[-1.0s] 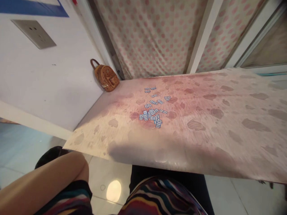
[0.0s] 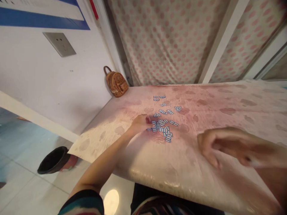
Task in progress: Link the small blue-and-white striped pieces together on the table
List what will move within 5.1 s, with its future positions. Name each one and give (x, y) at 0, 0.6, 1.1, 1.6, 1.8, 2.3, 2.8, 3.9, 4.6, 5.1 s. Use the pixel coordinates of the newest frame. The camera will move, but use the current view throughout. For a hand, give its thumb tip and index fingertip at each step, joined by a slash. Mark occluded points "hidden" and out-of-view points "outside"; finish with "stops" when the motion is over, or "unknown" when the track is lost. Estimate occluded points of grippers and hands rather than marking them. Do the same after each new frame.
blue-and-white striped piece: (154, 124) (154, 124) (162, 122) (175, 124) (176, 125) (176, 122) (183, 118) (175, 121) (174, 125) (174, 124)
blue-and-white striped piece: hidden hidden hidden hidden hidden hidden (160, 122) (169, 120) hidden hidden
left hand: (154, 126)/(150, 124) (152, 126)/(152, 125) (162, 122)/(157, 124) (178, 126)/(174, 128) (177, 126)/(174, 129) (172, 121)/(172, 123) (160, 122)/(160, 119) (168, 120)/(168, 120) (172, 124)/(172, 124) (171, 122)/(171, 123)
right hand: (236, 153)/(205, 152) (178, 118)/(178, 123) (172, 125)/(172, 127) (178, 124)/(179, 127) (179, 124)/(180, 126) (181, 123)/(181, 125) (187, 119)/(186, 121) (180, 123)/(181, 127) (180, 126)/(181, 130) (177, 128)/(174, 121)

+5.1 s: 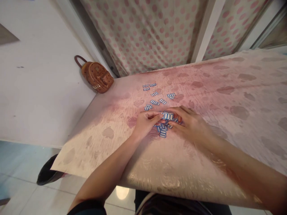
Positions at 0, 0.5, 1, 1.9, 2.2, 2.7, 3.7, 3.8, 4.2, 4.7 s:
blue-and-white striped piece: (168, 116) (160, 111) (161, 112) (167, 118) (169, 118) (168, 119) (162, 112) (163, 113) (166, 116) (167, 117)
blue-and-white striped piece: (177, 121) (177, 121) (175, 120) (170, 119) hidden hidden hidden hidden hidden hidden
blue-and-white striped piece: (169, 125) (169, 125) (169, 125) (169, 125) (169, 125) (169, 125) (169, 116) (170, 114) (169, 116) hidden
left hand: (164, 115)/(165, 116) (157, 110)/(157, 111) (158, 111)/(159, 112) (167, 117)/(168, 118) (169, 118)/(169, 118) (169, 118)/(170, 119) (159, 112)/(160, 113) (159, 113)/(160, 113) (164, 116)/(165, 116) (167, 118)/(168, 118)
right hand: (171, 120)/(167, 113) (176, 117)/(179, 119) (178, 121)/(178, 122) (175, 118)/(178, 122) (174, 118)/(177, 123) (173, 118)/(176, 120) (173, 120)/(174, 122) (176, 117)/(173, 120) (173, 118)/(177, 123) (174, 118)/(178, 124)

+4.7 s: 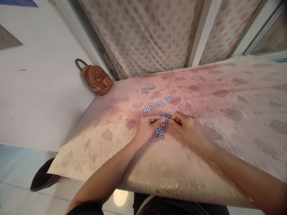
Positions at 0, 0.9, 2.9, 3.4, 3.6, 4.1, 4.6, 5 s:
blue-and-white striped piece: (165, 119) (165, 118) (163, 118) (163, 118) (163, 118) (163, 117) (160, 115) (160, 115)
left hand: (165, 120)/(166, 120) (163, 117)/(163, 118) (159, 118)/(160, 121) (159, 117)/(161, 120) (159, 117)/(160, 121) (159, 116)/(160, 119) (156, 114)/(158, 116) (156, 114)/(157, 116)
right hand: (171, 120)/(175, 125) (171, 121)/(167, 118) unknown

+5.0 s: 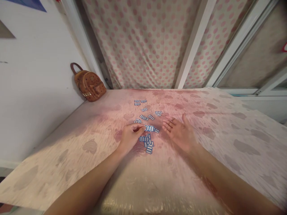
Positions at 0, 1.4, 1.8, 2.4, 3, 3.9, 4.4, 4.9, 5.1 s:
blue-and-white striped piece: (149, 128) (150, 129) (149, 129) (143, 122) (141, 121) (142, 122) (147, 126) (151, 128) (150, 128)
blue-and-white striped piece: hidden hidden hidden (143, 139) (143, 139) (144, 139) (155, 127) (153, 129) hidden
left hand: (146, 127)/(147, 129) (146, 128)/(147, 131) (146, 129)/(147, 130) (140, 122)/(141, 124) (137, 120)/(139, 121) (139, 122)/(140, 122) (144, 124)/(145, 124) (147, 128)/(149, 128) (148, 128)/(150, 128)

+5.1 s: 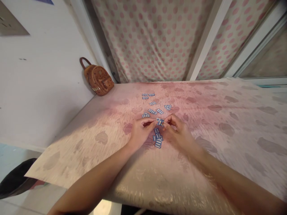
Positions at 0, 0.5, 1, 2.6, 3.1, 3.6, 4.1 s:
blue-and-white striped piece: (160, 122) (161, 123) (161, 123) (151, 102) (153, 96) (148, 95) (145, 94)
left hand: (157, 122)/(159, 122) (160, 123)/(160, 120) (159, 123)/(161, 124) (146, 103)/(147, 103) (151, 97)/(148, 96) (149, 97)/(146, 96) (151, 105)/(149, 104)
right hand: (164, 123)/(166, 125) (165, 123)/(167, 127) (164, 124)/(166, 124) (170, 123)/(168, 124) (172, 127)/(170, 129) (172, 128)/(170, 130) (173, 126)/(172, 129)

